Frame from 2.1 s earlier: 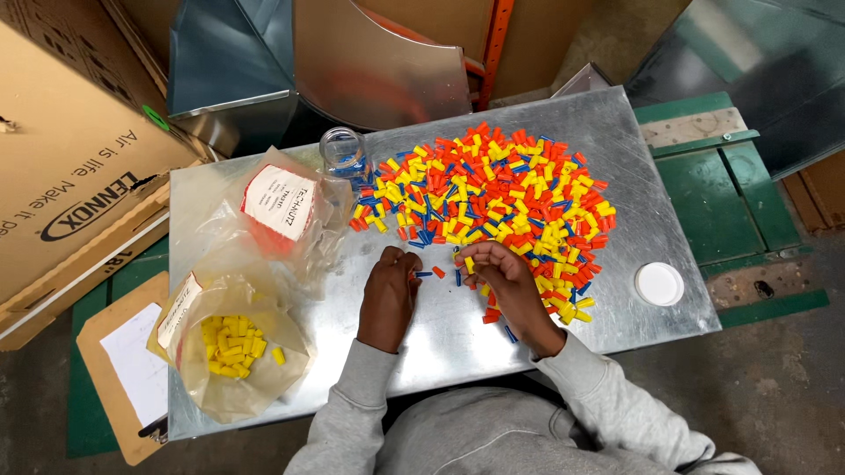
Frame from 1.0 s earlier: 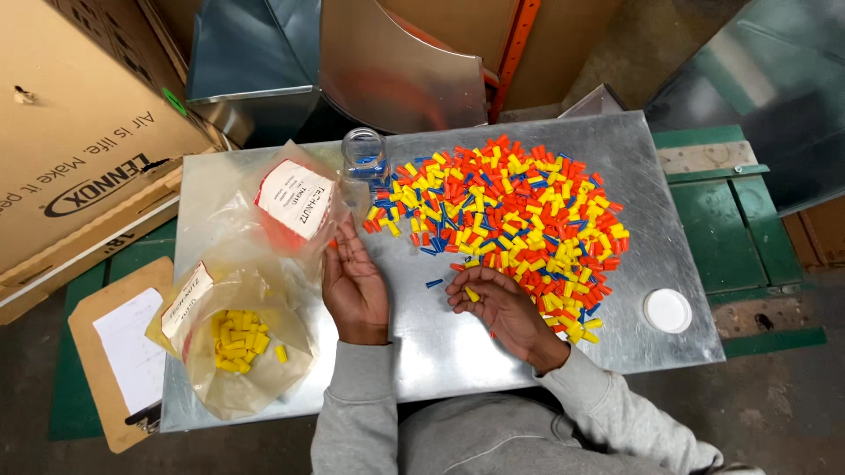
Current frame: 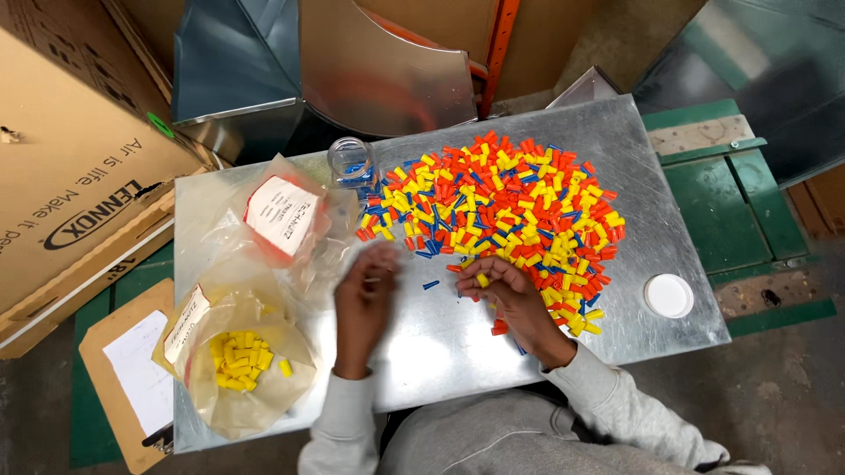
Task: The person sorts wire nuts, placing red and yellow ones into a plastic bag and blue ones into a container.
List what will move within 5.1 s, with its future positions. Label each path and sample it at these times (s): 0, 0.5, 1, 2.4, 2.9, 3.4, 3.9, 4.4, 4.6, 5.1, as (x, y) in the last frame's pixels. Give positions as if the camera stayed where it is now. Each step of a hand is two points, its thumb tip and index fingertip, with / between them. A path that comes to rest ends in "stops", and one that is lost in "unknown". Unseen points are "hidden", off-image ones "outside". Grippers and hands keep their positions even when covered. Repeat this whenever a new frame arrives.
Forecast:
red wire nuts: (413, 243) (419, 239) (413, 255) hidden (315, 234) hidden hidden hidden hidden hidden
handful of yellow wire nuts: (482, 280) (474, 279) hidden hidden hidden hidden (479, 256) (584, 278) (587, 295) (582, 301)
left hand: (379, 265)/(378, 238) (417, 259)/(432, 248) (411, 260)/(423, 251) (388, 303)/(391, 276) (309, 233)/(300, 231) (364, 248)/(331, 233) (436, 268)/(439, 255) (502, 265)/(505, 243) (523, 261)/(520, 232) (522, 256)/(534, 231)
right hand: (481, 286)/(463, 272) (473, 284)/(457, 272) (459, 273)/(442, 266) (480, 218)/(467, 216) (488, 234)/(476, 234) (461, 285)/(453, 265) (479, 267)/(472, 267) (595, 263)/(577, 258) (597, 280)/(582, 274) (588, 285)/(573, 282)

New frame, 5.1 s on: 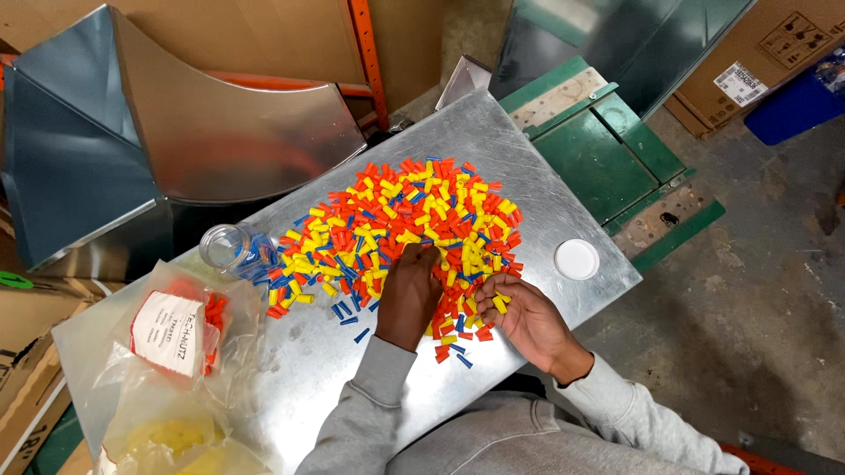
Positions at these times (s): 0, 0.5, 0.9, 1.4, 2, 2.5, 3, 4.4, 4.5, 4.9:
handful of yellow wire nuts: (500, 302) (494, 306) (463, 300) (416, 286) (403, 298) (332, 367) outside hidden hidden hidden
few yellow wire nuts: hidden (409, 267) (403, 272) (386, 288) hidden hidden hidden hidden hidden hidden
handful of blue wire nuts: hidden hidden hidden hidden hidden (354, 311) (354, 311) (354, 311) (364, 319) (417, 319)
left hand: (436, 277)/(438, 249) (420, 269)/(423, 254) (399, 260)/(415, 250) (408, 272)/(426, 266) (376, 276)/(405, 265) (286, 363)/(313, 342) outside (344, 334)/(342, 297) (350, 327)/(352, 302) (350, 340)/(355, 326)
right hand: (500, 285)/(487, 286) (492, 288)/(478, 288) (465, 281)/(443, 277) (434, 262)/(413, 259) (424, 287)/(404, 286) (349, 340)/(327, 336) (235, 468)/outside (376, 351)/(366, 351) (375, 342)/(361, 340) (416, 303)/(393, 302)

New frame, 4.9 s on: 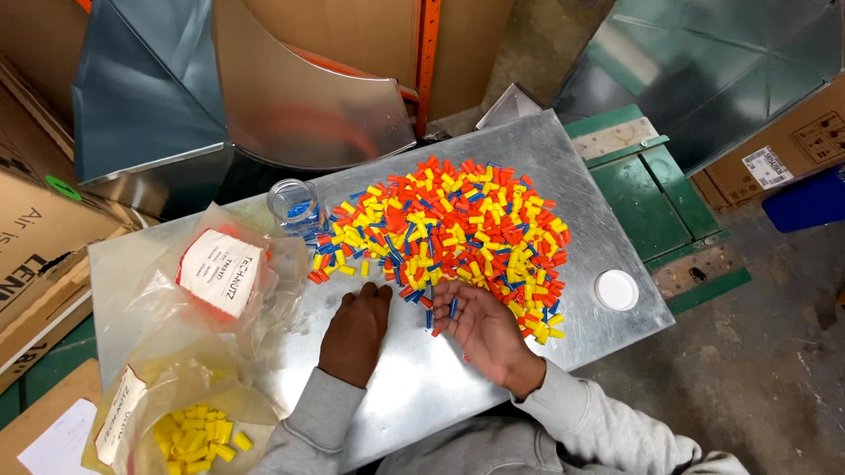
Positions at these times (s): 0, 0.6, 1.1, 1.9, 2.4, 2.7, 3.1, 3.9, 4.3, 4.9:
handful of blue wire nuts: (453, 307) (414, 358) (424, 323) (391, 313) (297, 168) (295, 213) stops
bunch of yellow wire nuts: hidden hidden hidden hidden hidden hidden hidden (453, 274) (462, 279) (478, 267)
left hand: (381, 315)/(388, 302) (365, 326)/(366, 319) (378, 340)/(362, 303) (391, 321)/(393, 311) (369, 335)/(373, 325) (364, 317)/(365, 306) (269, 197)/(274, 183) (447, 279)/(443, 251) (465, 289)/(463, 268) (458, 275)/(449, 245)
right hand: (462, 288)/(438, 284) (420, 332)/(389, 339) (427, 300)/(404, 298) (402, 290)/(381, 293) (299, 124)/(266, 149) (305, 135)/(270, 160) (447, 232)/(427, 232) (460, 291)/(461, 262) (464, 266)/(463, 250) (484, 240)/(464, 226)

